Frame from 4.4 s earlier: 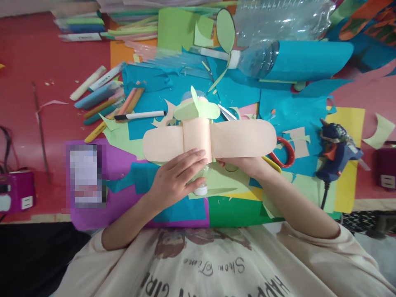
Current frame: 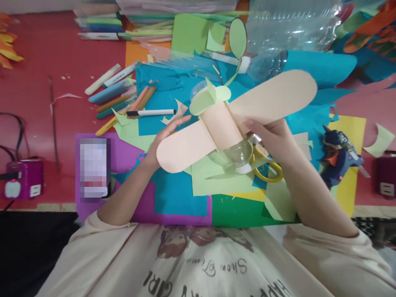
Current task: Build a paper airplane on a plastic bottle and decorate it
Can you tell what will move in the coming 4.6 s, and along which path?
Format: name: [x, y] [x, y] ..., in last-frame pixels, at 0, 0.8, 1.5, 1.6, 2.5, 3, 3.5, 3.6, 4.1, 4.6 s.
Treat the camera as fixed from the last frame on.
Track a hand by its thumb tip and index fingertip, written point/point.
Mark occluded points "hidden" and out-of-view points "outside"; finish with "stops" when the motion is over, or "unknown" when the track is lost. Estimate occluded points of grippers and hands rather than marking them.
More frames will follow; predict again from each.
plastic bottle airplane with paper wings: [221, 126] [218, 91] stops
light green paper sheet: [220, 172] [220, 172] [220, 172] [220, 172] [221, 167] [161, 146] [212, 140] [213, 146] [216, 171] [221, 175]
left hand: [187, 128]/[188, 119] [191, 142]/[196, 138] [192, 154]/[181, 156] [191, 152]/[179, 154] [202, 152]/[202, 131] [126, 117]/[115, 125] [186, 146]/[184, 136] [174, 144]/[181, 139] [212, 185]/[222, 171] [213, 186]/[227, 170]
right hand: [240, 121]/[242, 131] [243, 55]/[242, 44] [219, 150]/[208, 136] [220, 148]/[209, 136] [225, 146]/[214, 132] [229, 140]/[220, 136] [235, 135]/[233, 131] [237, 135]/[233, 130] [225, 148]/[217, 139] [225, 147]/[216, 146]

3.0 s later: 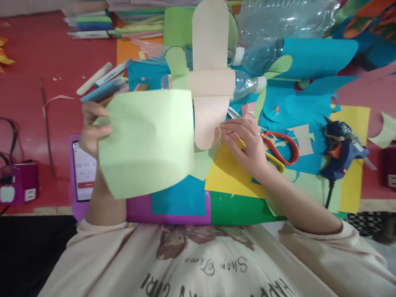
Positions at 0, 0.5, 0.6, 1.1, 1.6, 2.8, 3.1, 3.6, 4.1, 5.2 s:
light green paper sheet: [147, 142] [205, 135] [207, 142] [213, 168] [219, 173] [215, 174] stops
left hand: [111, 114]/[103, 123] [181, 143]/[178, 134] [166, 141]/[174, 136] [210, 183]/[220, 168] [211, 185]/[225, 167] [212, 182]/[211, 164] [210, 183]/[213, 162] [212, 183]/[212, 161] [213, 182]/[210, 160] [200, 180]/[193, 157]
right hand: [225, 136]/[216, 132] [231, 131]/[229, 127] [233, 130]/[229, 126] [222, 145]/[214, 136] [222, 144]/[212, 143] [220, 166]/[208, 161] [218, 169]/[205, 159] [218, 169]/[204, 159] [218, 165]/[207, 157] [245, 160]/[236, 148]

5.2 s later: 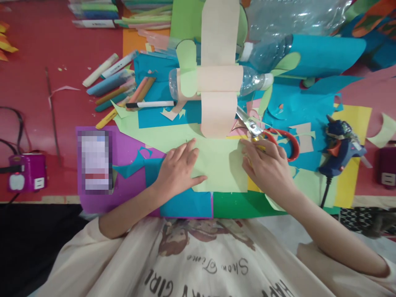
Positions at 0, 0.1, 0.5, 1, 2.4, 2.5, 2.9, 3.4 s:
light green paper sheet: [218, 165] [218, 165] [219, 165] [218, 164] [209, 91] [192, 63] [191, 74] [195, 94]
scissors with red and yellow handles: [260, 134] [260, 134] [260, 134] [260, 136] hidden hidden [264, 181] [253, 177]
left hand: [203, 174]/[196, 152] [202, 174]/[194, 151] [200, 160]/[196, 140] [201, 136]/[204, 140] [198, 137]/[196, 123] [191, 130]/[187, 115] [193, 129]/[188, 119] [199, 137]/[191, 127]
right hand: [247, 155]/[240, 143] [245, 156]/[241, 142] [258, 154]/[253, 143] [263, 150]/[258, 126] unknown

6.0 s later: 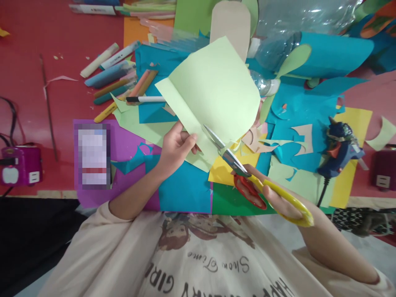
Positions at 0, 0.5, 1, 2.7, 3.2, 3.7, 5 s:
light green paper sheet: [212, 95] [215, 97] [216, 96] [237, 100] [260, 120] [260, 129] [259, 128]
scissors with red and yellow handles: [249, 175] [243, 173] hidden hidden [274, 179] [272, 171] [263, 167]
left hand: [204, 134]/[199, 124] [207, 137]/[201, 127] [206, 136]/[202, 125] [213, 137]/[212, 110] [206, 147]/[213, 121] [208, 154]/[221, 128] [207, 154]/[220, 129]

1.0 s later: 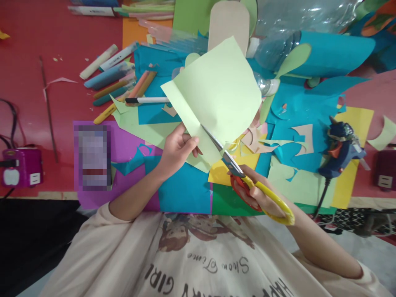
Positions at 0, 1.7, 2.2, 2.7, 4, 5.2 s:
light green paper sheet: [215, 97] [236, 101] [259, 121] [260, 130] [259, 129] [264, 137]
scissors with red and yellow handles: hidden hidden [274, 180] [272, 172] [263, 167] [318, 156]
left hand: [205, 137]/[202, 126] [213, 138]/[211, 111] [206, 148]/[212, 121] [208, 155]/[220, 129] [206, 155]/[220, 129] [229, 193]/[240, 153]

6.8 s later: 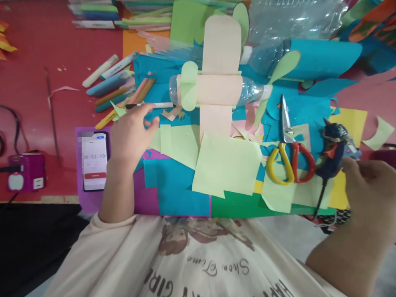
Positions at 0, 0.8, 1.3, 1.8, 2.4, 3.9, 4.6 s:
plastic bottle airplane with paper wings: [220, 90] [196, 56] [222, 109] stops
dark blue glue gun: [337, 148] [367, 149] [358, 145] [270, 136] [256, 133] [264, 135] [260, 134]
left hand: [160, 120]/[161, 106] [179, 91]/[153, 50] [194, 131]/[180, 94] [190, 130]/[180, 102] stops
right hand: [337, 162]/[347, 169] [364, 160]/[380, 167] [335, 163]/[336, 148] [252, 146]/[245, 153] [239, 142]/[239, 154] [249, 145]/[244, 152] [244, 143]/[244, 155]

